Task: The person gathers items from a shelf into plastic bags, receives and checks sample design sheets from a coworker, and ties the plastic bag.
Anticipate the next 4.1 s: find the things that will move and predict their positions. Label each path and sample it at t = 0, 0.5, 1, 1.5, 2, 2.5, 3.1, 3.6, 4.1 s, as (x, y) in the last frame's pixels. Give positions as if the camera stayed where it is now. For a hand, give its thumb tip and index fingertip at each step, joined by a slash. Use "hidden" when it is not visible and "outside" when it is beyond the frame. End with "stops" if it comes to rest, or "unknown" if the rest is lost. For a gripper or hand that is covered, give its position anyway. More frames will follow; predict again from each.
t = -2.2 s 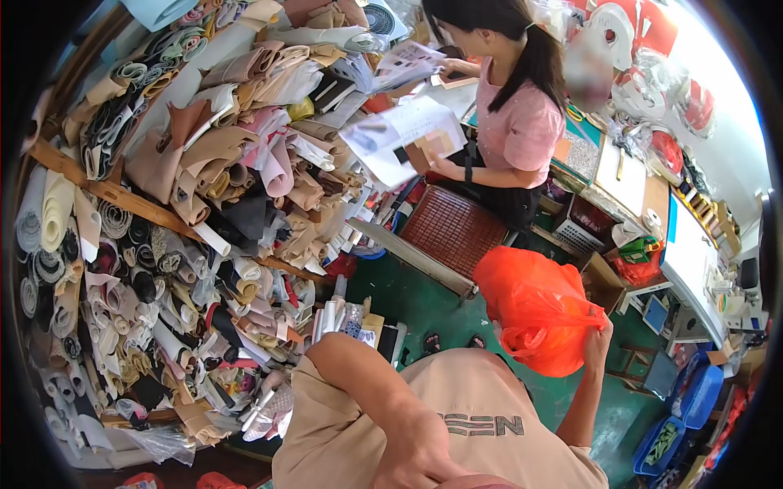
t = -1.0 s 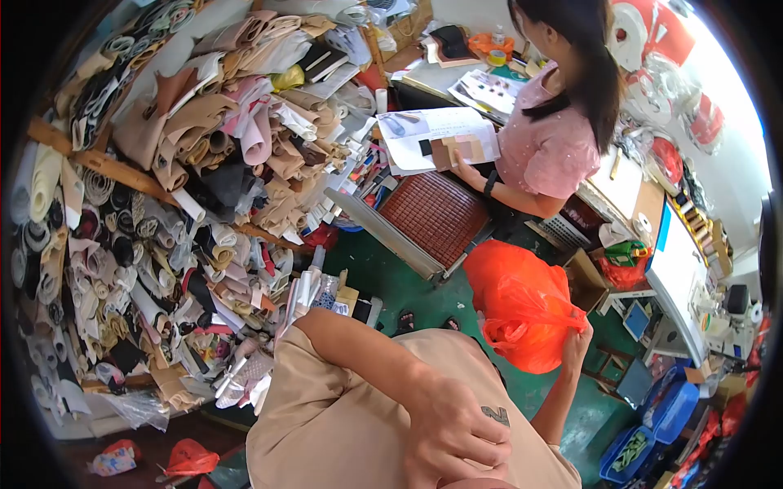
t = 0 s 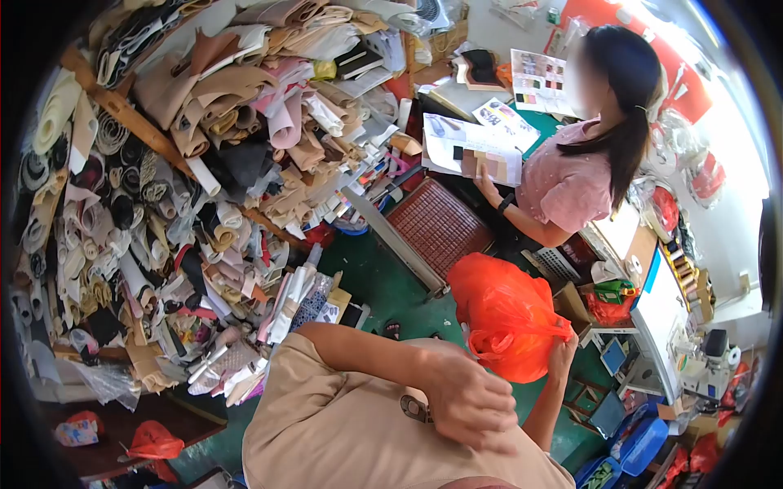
left hand: (484, 439)/(514, 435) (376, 325)/(371, 317) (366, 329)/(367, 326) (367, 344)/(366, 341) stops
right hand: (561, 321)/(553, 325) (558, 338)/(549, 344) (555, 339)/(547, 347) (554, 337)/(547, 343) (547, 334)/(540, 339) stops

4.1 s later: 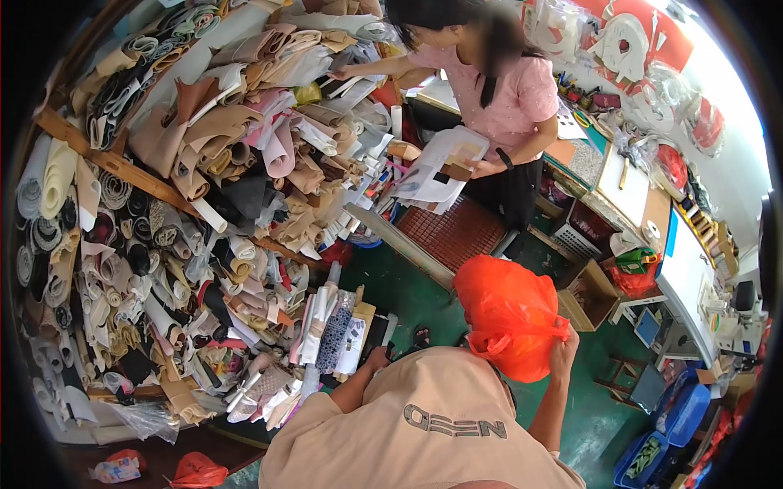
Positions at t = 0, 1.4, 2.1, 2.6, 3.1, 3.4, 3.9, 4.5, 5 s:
shoe design sheet with brown swatches: (442, 165) (442, 165) (442, 165) (397, 191) (393, 213) (398, 224) (407, 233) (403, 234) (409, 219)
left hand: (395, 353)/(390, 355) (396, 352)/(390, 355) (391, 310)/(382, 300) (421, 221)/(412, 211) (383, 231)/(383, 224) (383, 248)/(380, 235) (380, 259)/(379, 245) (377, 260)/(377, 246) (372, 246)/(373, 233)

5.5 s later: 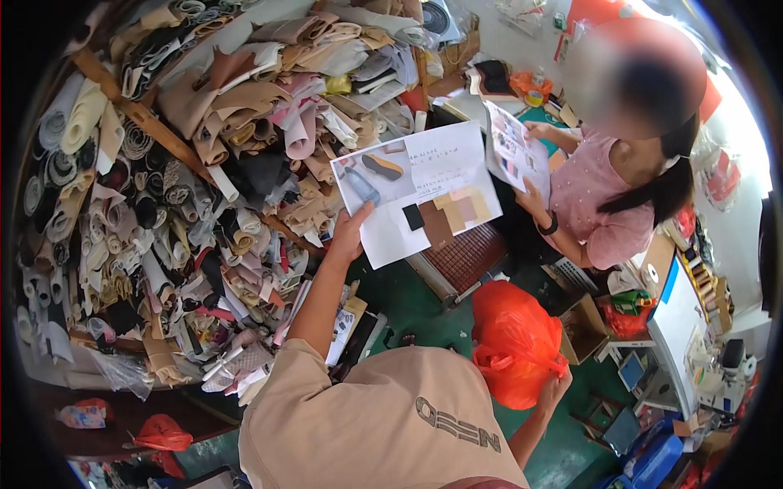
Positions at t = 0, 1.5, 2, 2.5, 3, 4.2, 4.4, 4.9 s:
orange-red plastic bag: (517, 344) (515, 330) (507, 323) (501, 322) (504, 332) (553, 371) (549, 367) (535, 346)
shoe design sheet with brown swatches: (417, 192) (488, 165) stops
left hand: (369, 204)/(372, 198) (435, 201)/(442, 200) (411, 243)/(415, 242) (409, 270)/(410, 271) (371, 305)/(369, 304) (553, 360)/(570, 341) (542, 357)/(546, 347) (509, 354)/(510, 352)
right hand: (560, 360)/(551, 358) (554, 351)/(546, 349) (544, 348)/(535, 351) (533, 351)/(526, 351) (534, 367)/(526, 368) (569, 390)/(568, 385) (564, 390)/(564, 382) (536, 364)/(530, 365)

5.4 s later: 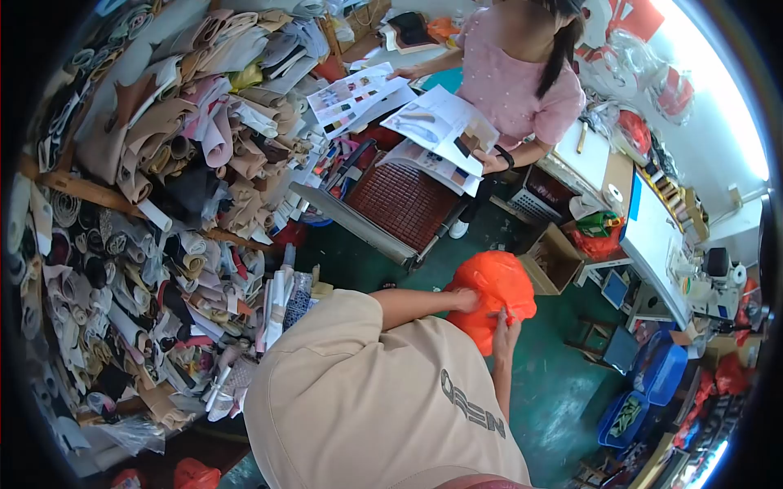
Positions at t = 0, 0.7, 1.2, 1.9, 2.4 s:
orange-red plastic bag: (493, 297) (525, 315) (555, 330) (591, 263) (610, 258)
left hand: (481, 302)/(476, 298) (541, 291)/(541, 290) (564, 312)/(564, 316) (596, 266)/(591, 264) (621, 242)/(618, 241)
right hand: (505, 308)/(494, 315) (544, 315)/(542, 317) (569, 320)/(568, 325) (595, 293)/(597, 299) (614, 272)/(614, 276)

